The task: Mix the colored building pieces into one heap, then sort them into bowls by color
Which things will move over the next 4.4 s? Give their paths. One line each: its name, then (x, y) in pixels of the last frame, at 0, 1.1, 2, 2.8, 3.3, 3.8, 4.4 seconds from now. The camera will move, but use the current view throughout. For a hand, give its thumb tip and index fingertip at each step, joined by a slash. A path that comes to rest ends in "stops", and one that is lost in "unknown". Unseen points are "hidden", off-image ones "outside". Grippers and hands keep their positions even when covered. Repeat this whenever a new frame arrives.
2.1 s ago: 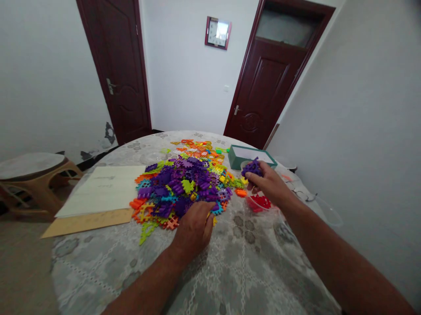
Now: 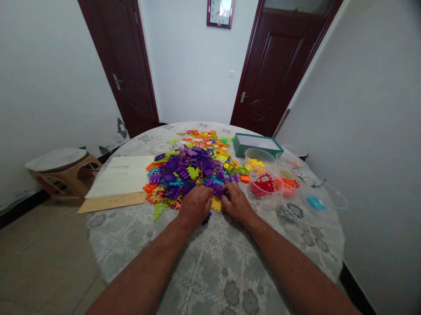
bunch of purple building pieces: hidden (208, 188) (209, 190) (204, 186) (207, 183) (210, 186) (219, 194)
light blue building piece: hidden (221, 191) (221, 191) (225, 193) (238, 177) (324, 183) hidden
left hand: (210, 195)/(214, 193) (206, 190)/(209, 184) unknown
right hand: (225, 196)/(223, 193) (223, 197)/(220, 194) (218, 202)/(217, 181) (225, 201)/(220, 187) (235, 185)/(233, 170) (323, 188)/(322, 180) (238, 196)/(234, 183)

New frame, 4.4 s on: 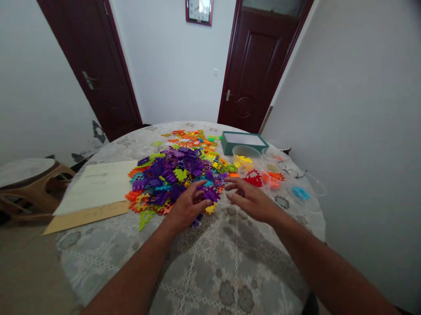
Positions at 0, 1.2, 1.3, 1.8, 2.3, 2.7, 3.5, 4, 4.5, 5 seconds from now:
gray lattice square piece: (212, 192) (212, 192) (212, 192) (211, 192) (227, 196) (231, 188) hidden hidden hidden hidden
yellow square building piece: (211, 208) (211, 208) (211, 208) (211, 208) (211, 208) (211, 208) (212, 211) (221, 198) (225, 194) (248, 159)
bunch of purple building pieces: hidden hidden hidden hidden hidden hidden (194, 217) (198, 213) (199, 216) (202, 214)
left hand: (213, 202)/(209, 183) (200, 196)/(204, 195) (200, 195)/(203, 194) (197, 193)/(200, 192) (202, 197)/(206, 196) (206, 202)/(208, 199) (190, 186)/(194, 183) (200, 216)/(209, 205) (190, 220)/(206, 216) (199, 222)/(209, 206)

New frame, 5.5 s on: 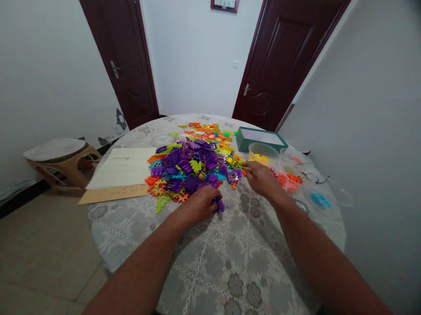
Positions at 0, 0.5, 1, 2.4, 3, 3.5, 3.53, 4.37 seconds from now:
bunch of purple building pieces: (216, 202) (217, 199) (217, 184) (213, 184) (211, 182) (212, 180) (212, 180) (216, 187)
purple ridged building piece: (221, 207) (233, 217) (233, 217) hidden hidden hidden hidden hidden
left hand: (215, 207)/(223, 201) (216, 201)/(224, 193) (212, 183)/(211, 178) (216, 189)/(214, 176) (214, 185)/(210, 173) (218, 188)/(214, 174) (219, 187)/(214, 174) (216, 195)/(219, 177)
right hand: (248, 170)/(242, 165) (233, 183)/(232, 174) (224, 193)/(220, 180) (225, 187)/(225, 175) (235, 180)/(233, 173) (216, 194)/(213, 190) (216, 194)/(214, 190) (219, 199)/(213, 180)

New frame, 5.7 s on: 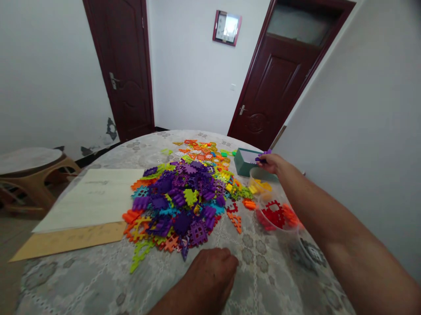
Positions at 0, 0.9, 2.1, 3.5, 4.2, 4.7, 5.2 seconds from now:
bunch of purple building pieces: hidden hidden (237, 231) (217, 224) (223, 230) (227, 236) (238, 242)
left hand: (229, 276)/(230, 279) (252, 307)/(240, 298) (223, 238)/(224, 219) (223, 231)/(216, 217) (222, 250)/(225, 219) (226, 244)/(226, 225) (235, 248)/(231, 235)

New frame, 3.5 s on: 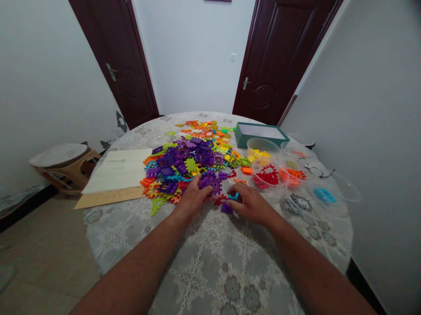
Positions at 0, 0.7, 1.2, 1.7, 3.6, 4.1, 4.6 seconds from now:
bunch of purple building pieces: (211, 182) (216, 186) (220, 190) (228, 192) hidden hidden hidden
left hand: (216, 187)/(211, 178) (215, 199)/(218, 178) (219, 196)/(219, 183) (224, 195)/(223, 190) (229, 215)/(229, 213) (231, 216)/(233, 218) (226, 203)/(225, 204)
right hand: (227, 203)/(226, 195) (225, 196)/(227, 192) (224, 198)/(224, 182) (228, 201)/(224, 183) (233, 127)/(235, 124) unknown

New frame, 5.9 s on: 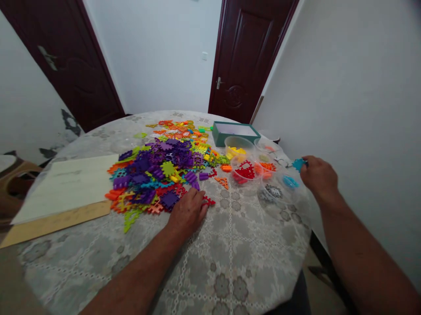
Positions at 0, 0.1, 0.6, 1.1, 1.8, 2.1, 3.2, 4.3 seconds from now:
orange triangular lattice piece: (223, 182) (223, 182) (222, 182) (221, 186) (239, 166) (273, 153) hidden hidden
red building piece: (209, 201) (209, 201) (209, 201) (209, 201) (209, 201) (210, 201) (241, 161) hidden
red triangular lattice piece: (213, 173) (213, 173) (213, 173) (213, 173) (213, 173) (213, 173) (213, 173) (214, 188)
left hand: (204, 204)/(206, 195) (204, 205)/(205, 196) (202, 207)/(206, 199) (202, 204)/(205, 192) (202, 204)/(206, 194) (204, 206)/(211, 197) (200, 197)/(203, 191) (201, 203)/(204, 197)
right hand: (305, 164)/(302, 160) (305, 168)/(303, 163) (228, 189)/(219, 181) (220, 190)/(217, 189) (243, 167)/(242, 164) (279, 154)/(276, 151) (246, 166)/(244, 163) (214, 193)/(210, 185)

